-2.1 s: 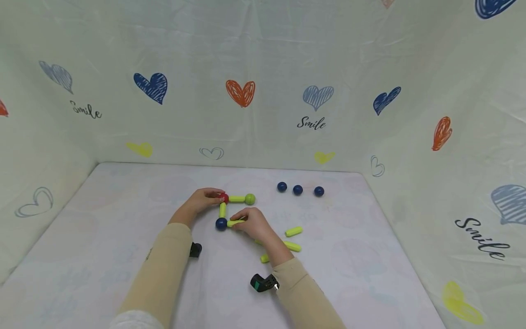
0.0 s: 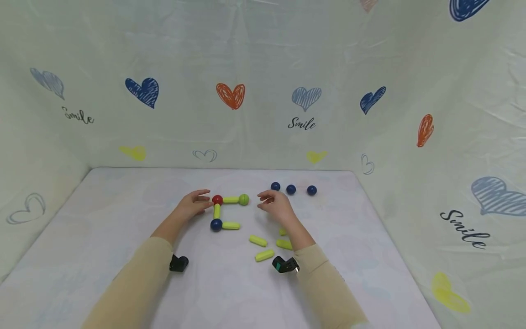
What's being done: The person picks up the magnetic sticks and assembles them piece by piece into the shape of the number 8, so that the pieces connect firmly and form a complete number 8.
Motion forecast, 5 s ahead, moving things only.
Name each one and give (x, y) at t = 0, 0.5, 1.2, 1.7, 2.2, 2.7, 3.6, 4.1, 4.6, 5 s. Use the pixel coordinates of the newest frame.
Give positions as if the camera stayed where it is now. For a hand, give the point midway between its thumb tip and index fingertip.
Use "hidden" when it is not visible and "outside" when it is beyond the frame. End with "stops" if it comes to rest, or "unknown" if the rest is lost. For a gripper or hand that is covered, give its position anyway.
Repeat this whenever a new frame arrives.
dark blue magnetic ball: (275, 186) (275, 187) (275, 187) (275, 187) (275, 186) (270, 190) (257, 208) (253, 217) (250, 220) (247, 222)
left hand: (207, 198) (203, 205) (211, 219) (216, 225) stops
right hand: (255, 202) (264, 192) (267, 188) (267, 188) (266, 187) (262, 192) (251, 209) (246, 218) (243, 222) (241, 224)

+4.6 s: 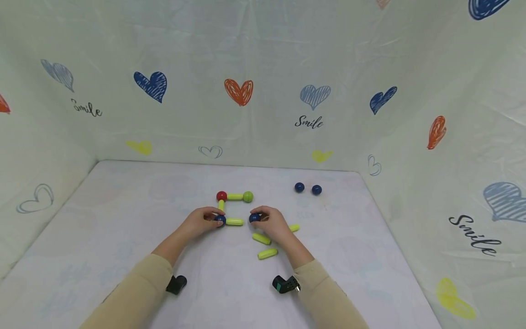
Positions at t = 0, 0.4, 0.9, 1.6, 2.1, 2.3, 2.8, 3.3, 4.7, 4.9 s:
yellow-green magnetic stick: (261, 239) (261, 239) (261, 239) (261, 239) (261, 239) (261, 239) (261, 239) (261, 239) (255, 205) (254, 203)
right hand: (248, 220) (246, 221) (243, 223) (243, 223) (251, 224) (253, 228) (252, 237) (252, 240) (249, 204) (248, 202)

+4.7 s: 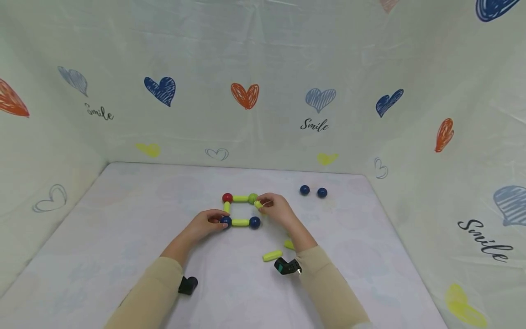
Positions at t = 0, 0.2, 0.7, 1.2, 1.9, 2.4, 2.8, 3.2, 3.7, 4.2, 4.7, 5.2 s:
right hand: (255, 206) (254, 204) (252, 201) (250, 203) (251, 205) (251, 206) (254, 208) (257, 217) (263, 229) (264, 242) (266, 257) (266, 260)

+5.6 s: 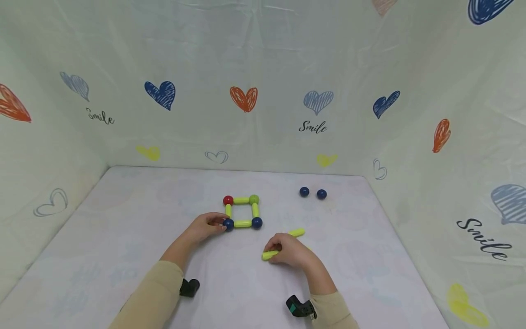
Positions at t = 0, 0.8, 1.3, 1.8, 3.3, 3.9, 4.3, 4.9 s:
yellow-green magnetic stick: (271, 254) (255, 238) (244, 240) (236, 240) (227, 239) stops
right hand: (264, 259) (248, 241) (238, 239) (231, 238) (224, 237) (227, 233) (244, 221) (268, 211)

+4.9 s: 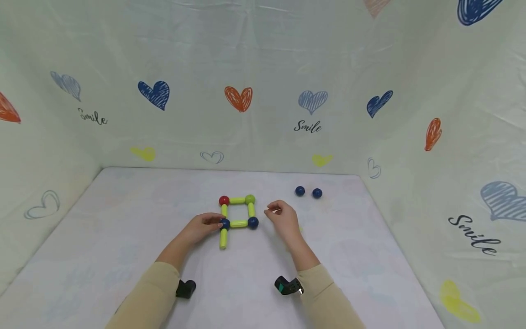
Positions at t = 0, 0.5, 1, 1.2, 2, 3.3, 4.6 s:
dark blue magnetic ball: (300, 191) (300, 191) (300, 191) (301, 191) (300, 191) (286, 197) (261, 219)
right hand: (264, 211) (281, 200) (291, 194) (292, 192) (294, 191) (282, 197) (257, 221)

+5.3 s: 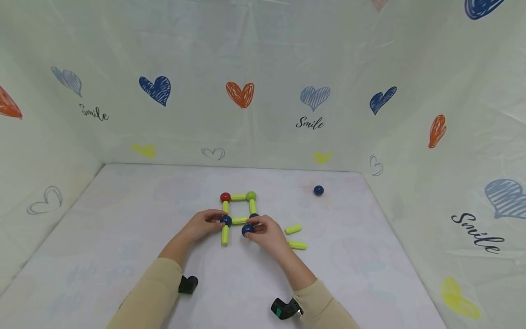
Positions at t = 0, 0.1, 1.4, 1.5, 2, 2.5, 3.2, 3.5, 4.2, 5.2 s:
dark blue magnetic ball: (247, 230) (246, 233) (229, 250) stops
right hand: (242, 231) (240, 233) (223, 252) (223, 252) (220, 253) (220, 251) (221, 251) (221, 251) (241, 244) (277, 241)

